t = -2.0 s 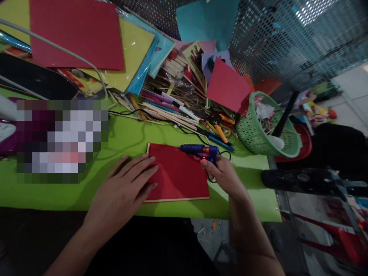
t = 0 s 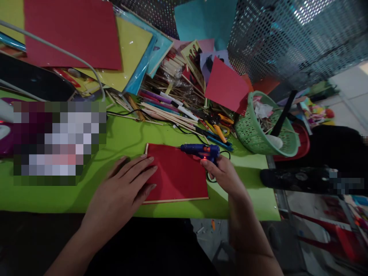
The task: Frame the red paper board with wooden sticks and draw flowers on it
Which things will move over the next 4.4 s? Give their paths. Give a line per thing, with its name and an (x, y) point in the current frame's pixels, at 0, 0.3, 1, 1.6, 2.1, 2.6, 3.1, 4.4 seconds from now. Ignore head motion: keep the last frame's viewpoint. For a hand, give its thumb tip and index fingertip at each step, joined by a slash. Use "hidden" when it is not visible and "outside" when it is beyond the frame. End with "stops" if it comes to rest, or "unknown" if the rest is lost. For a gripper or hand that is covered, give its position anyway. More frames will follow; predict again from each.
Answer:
blue hot glue gun: (203, 151) (205, 151) (214, 150) (208, 152) (209, 152) (211, 152) (212, 153) hidden
right hand: (200, 159)/(195, 156) (202, 159)/(198, 159) (210, 159)/(209, 164) (204, 160)/(200, 157) (206, 160)/(201, 158) (208, 160)/(204, 159) (208, 160)/(205, 162) unknown

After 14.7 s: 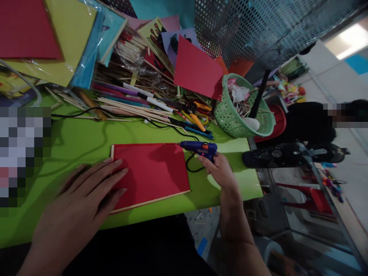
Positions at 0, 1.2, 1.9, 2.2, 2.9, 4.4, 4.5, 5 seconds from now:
blue hot glue gun: (202, 148) (204, 148) (207, 148) (202, 148) (205, 147) (207, 147) (205, 147) (226, 145)
right hand: (197, 157)/(196, 159) (199, 157)/(198, 159) (201, 156)/(201, 160) (197, 157)/(196, 159) (200, 156)/(199, 159) (202, 155)/(204, 160) (201, 155)/(204, 163) (222, 153)/(213, 157)

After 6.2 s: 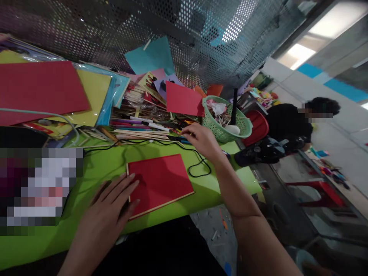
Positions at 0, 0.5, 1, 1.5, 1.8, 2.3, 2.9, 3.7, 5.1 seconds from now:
left hand: (135, 201)/(139, 181) (135, 200)/(140, 183) (135, 201)/(140, 183) (135, 202)/(140, 183) (135, 201)/(140, 183) (135, 201)/(139, 183) (134, 201)/(139, 184) (134, 200)/(139, 184) (147, 133)/(146, 136)
right hand: (185, 133)/(181, 135) (171, 140)/(170, 142) (178, 133)/(176, 134) (184, 124)/(180, 125) (169, 132)/(165, 133) (169, 135)/(166, 137) (144, 149)/(140, 149) (164, 147)/(164, 149) (169, 126)/(172, 126)

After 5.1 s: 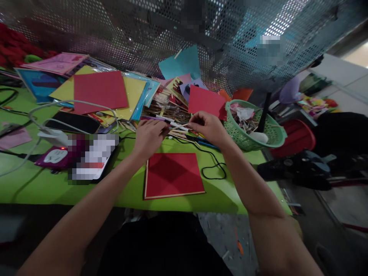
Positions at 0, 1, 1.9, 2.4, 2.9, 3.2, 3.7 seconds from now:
thin wooden stick: (177, 128) (179, 138) (165, 139) (175, 147) (169, 153) (168, 153) (172, 153)
left hand: (168, 129)/(167, 131) (118, 191)/(127, 171) (170, 137)/(170, 140) (141, 144)/(140, 144) (143, 160)/(146, 159) (145, 162)/(148, 161) (157, 154)/(157, 155)
right hand: (188, 124)/(191, 124) (205, 124)/(210, 125) (178, 149)/(178, 149) (191, 150)/(187, 150) (187, 154)/(182, 155) stops

